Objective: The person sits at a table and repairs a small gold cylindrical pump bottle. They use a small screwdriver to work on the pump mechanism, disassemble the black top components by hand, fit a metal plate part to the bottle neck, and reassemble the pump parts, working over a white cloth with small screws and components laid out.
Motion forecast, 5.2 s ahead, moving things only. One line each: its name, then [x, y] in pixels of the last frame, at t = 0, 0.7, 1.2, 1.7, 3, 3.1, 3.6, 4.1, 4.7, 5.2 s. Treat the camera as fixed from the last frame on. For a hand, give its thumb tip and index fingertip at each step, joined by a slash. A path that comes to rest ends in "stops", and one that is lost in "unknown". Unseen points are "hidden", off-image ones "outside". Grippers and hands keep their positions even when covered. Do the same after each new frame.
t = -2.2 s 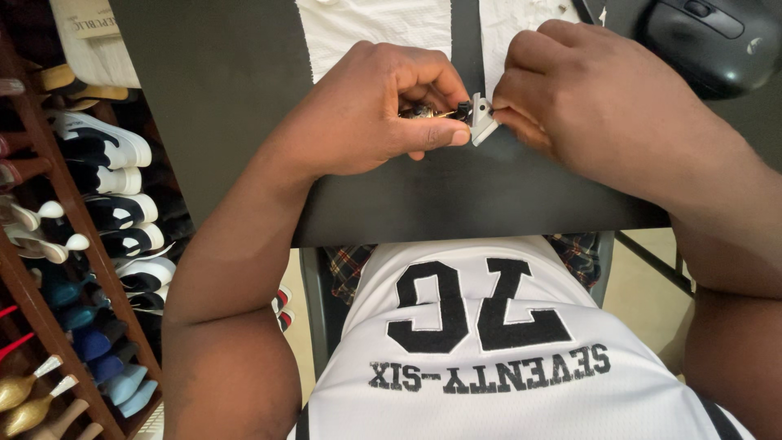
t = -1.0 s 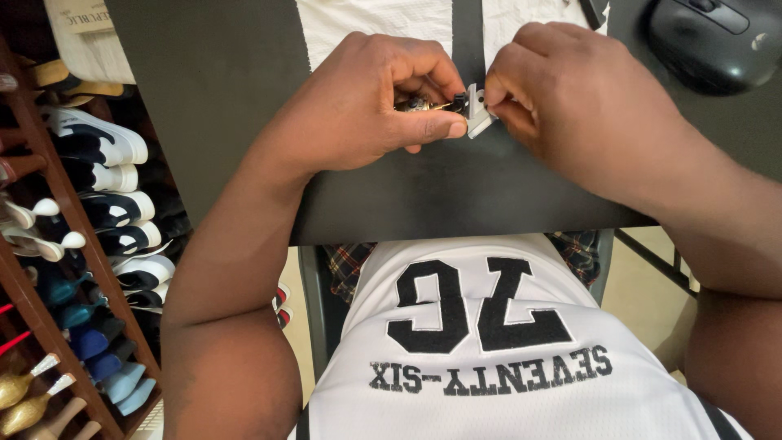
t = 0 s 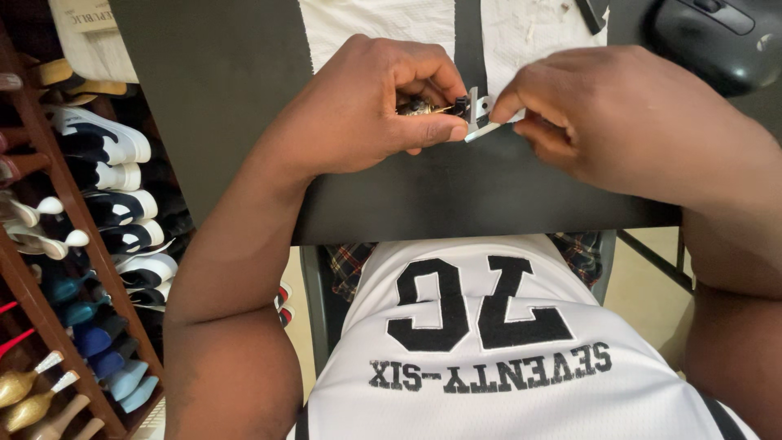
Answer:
gold cylindrical bottle body: [415, 108] [416, 108] [417, 111] [418, 116] [417, 117] [418, 117] [417, 114] [411, 109] [398, 69] [404, 69]
silver metal plate with black fitting: [485, 117] [484, 116] [483, 115] [484, 117] [479, 119] [477, 119] [477, 118] [484, 115] [505, 40] [495, 37]
left hand: [464, 131]/[454, 108] [461, 130]/[454, 106] [463, 135]/[454, 105] [460, 139]/[454, 107] [459, 143]/[455, 109] [459, 144]/[454, 110] [458, 142]/[454, 107] [450, 136]/[447, 101] [456, 76]/[442, 31] [463, 69]/[443, 25]
right hand: [527, 135]/[510, 113] [509, 127]/[511, 109] [516, 139]/[517, 123] [512, 138]/[500, 121] [487, 132]/[488, 100] [484, 132]/[490, 103] [482, 127]/[485, 103] [499, 136]/[490, 99] [502, 63]/[514, 21] [491, 72]/[487, 6]

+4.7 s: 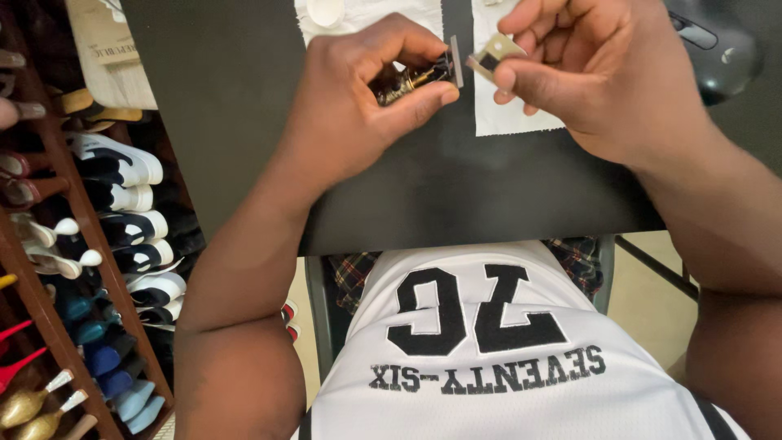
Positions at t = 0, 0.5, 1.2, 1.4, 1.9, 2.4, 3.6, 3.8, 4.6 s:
gold cylindrical bottle body: [396, 88] [401, 88] [398, 84] [399, 84] [401, 84] [407, 86] [412, 116] [412, 99] [414, 132]
silver metal plate with black fitting: [496, 59] [485, 56] [500, 41] [502, 40] [499, 46] [504, 32] [478, 50] [474, 54] [482, 88]
left hand: [451, 93]/[436, 52] [457, 86]/[437, 46] [457, 83]/[432, 49] [458, 83]/[437, 47] [457, 82]/[441, 49] [462, 85]/[442, 54] [459, 85]/[457, 63] [459, 88]/[456, 61] [467, 109]/[466, 90]
right hand: [495, 80]/[504, 41] [484, 88]/[478, 28] [495, 80]/[507, 24] [499, 77]/[510, 21] [517, 53]/[499, 24] [520, 33]/[519, 34] [483, 102]/[497, 66] [481, 103]/[502, 56] [470, 135]/[508, 58]

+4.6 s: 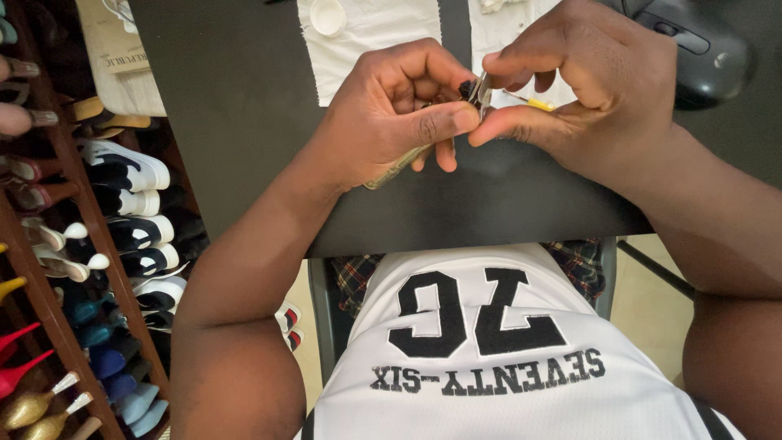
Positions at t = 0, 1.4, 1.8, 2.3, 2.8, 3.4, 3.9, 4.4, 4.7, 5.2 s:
gold cylindrical bottle body: [415, 138] [400, 112] [401, 111] [416, 116] [415, 116] [399, 110] stops
silver metal plate with black fitting: [483, 95] [486, 71] [487, 67] [490, 68] [492, 70] [495, 72] [493, 71] [492, 69] [494, 64] [492, 62]
left hand: [467, 116]/[467, 97] [470, 109]/[463, 61] [471, 106]/[459, 58] [474, 108]/[460, 67] [475, 109]/[468, 62] [473, 111]/[470, 67] [473, 110]/[470, 56] [469, 109]/[464, 54] [472, 103]/[468, 53] [467, 99]/[462, 49]
right hand: [471, 141]/[508, 66] [485, 104]/[493, 52] [489, 96]/[495, 46] [497, 86]/[501, 47] [500, 87]/[501, 42] [505, 81]/[505, 49] [506, 85]/[507, 46] [498, 86]/[511, 59] [503, 79]/[512, 53] [506, 75]/[513, 53]

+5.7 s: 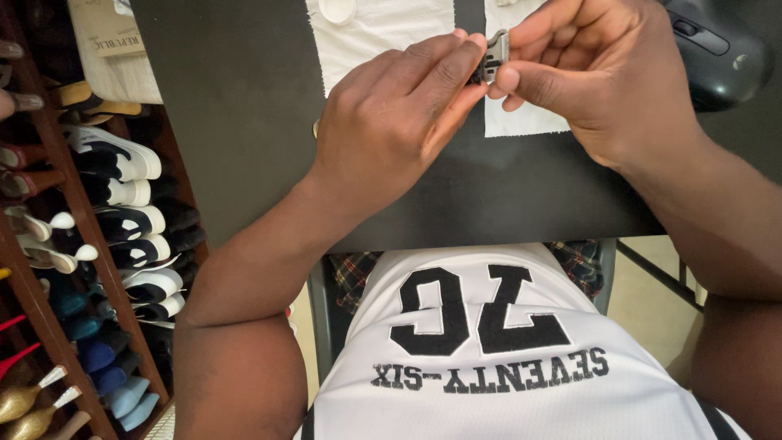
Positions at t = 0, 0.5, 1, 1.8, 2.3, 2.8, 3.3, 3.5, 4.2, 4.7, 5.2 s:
gold cylindrical bottle body: [398, 100] [398, 107] [398, 106] [399, 103] [381, 89] [372, 88] [373, 85] [372, 85] [343, 106] stops
silver metal plate with black fitting: [496, 56] [493, 55] [488, 55] [491, 53] [501, 39] [498, 46] [500, 45] [498, 47] [494, 59] [503, 64] [511, 64]
left hand: [470, 93]/[471, 43] [467, 93]/[467, 37] [469, 92]/[467, 36] [480, 94]/[469, 33] [465, 82]/[454, 19] [453, 81]/[423, 45] [452, 80]/[423, 50] [452, 78]/[423, 53] [459, 75]/[459, 37] [488, 78]/[478, 65] [494, 78]/[488, 65]
right hand: [508, 69]/[517, 45] [490, 78]/[506, 58] [490, 83]/[505, 56] [502, 61]/[511, 45] [521, 45]/[532, 22] [516, 53]/[528, 27] [518, 53]/[529, 28] [517, 56]/[527, 31] [514, 65]/[522, 42] [516, 79]/[526, 35] [524, 79]/[533, 45]

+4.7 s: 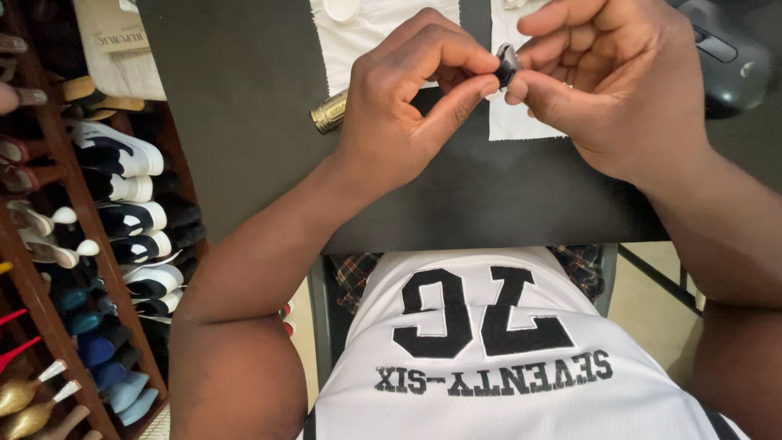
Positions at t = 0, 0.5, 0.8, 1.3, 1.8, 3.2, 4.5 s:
silver metal plate with black fitting: [507, 67] [515, 67] [514, 66] [502, 63] [489, 65] [523, 51] [511, 62]
left hand: [491, 80]/[481, 67] [497, 81]/[492, 67] [497, 78]/[496, 64] [485, 75]/[504, 53] [476, 84]/[485, 61] [519, 63]/[537, 32] [509, 73]/[522, 45]
right hand: [520, 82]/[530, 38] [528, 83]/[537, 49] [531, 77]/[541, 45] [522, 73]/[531, 46] [508, 72]/[508, 41] [543, 43]/[546, 10] [537, 62]/[540, 27]

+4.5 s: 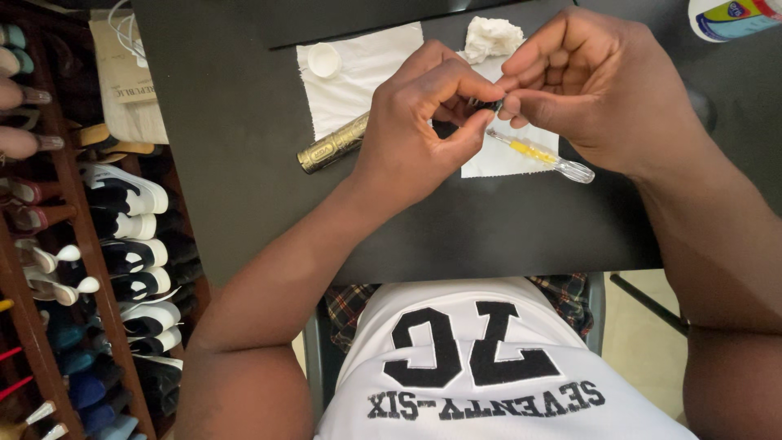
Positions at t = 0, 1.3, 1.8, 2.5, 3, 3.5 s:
silver metal plate with black fitting: [491, 104] [479, 100] [431, 93] [431, 104] [455, 113] [451, 94]
left hand: [490, 114]/[499, 90] [478, 116]/[469, 95] [434, 110]/[422, 84] [432, 124]/[422, 100] [456, 131]/[447, 112] [453, 112]/[440, 96]
right hand: [515, 104]/[515, 73] [538, 54]/[536, 39] [537, 1]/[518, 18] [491, 79]/[498, 68] [514, 109]/[515, 98] unknown

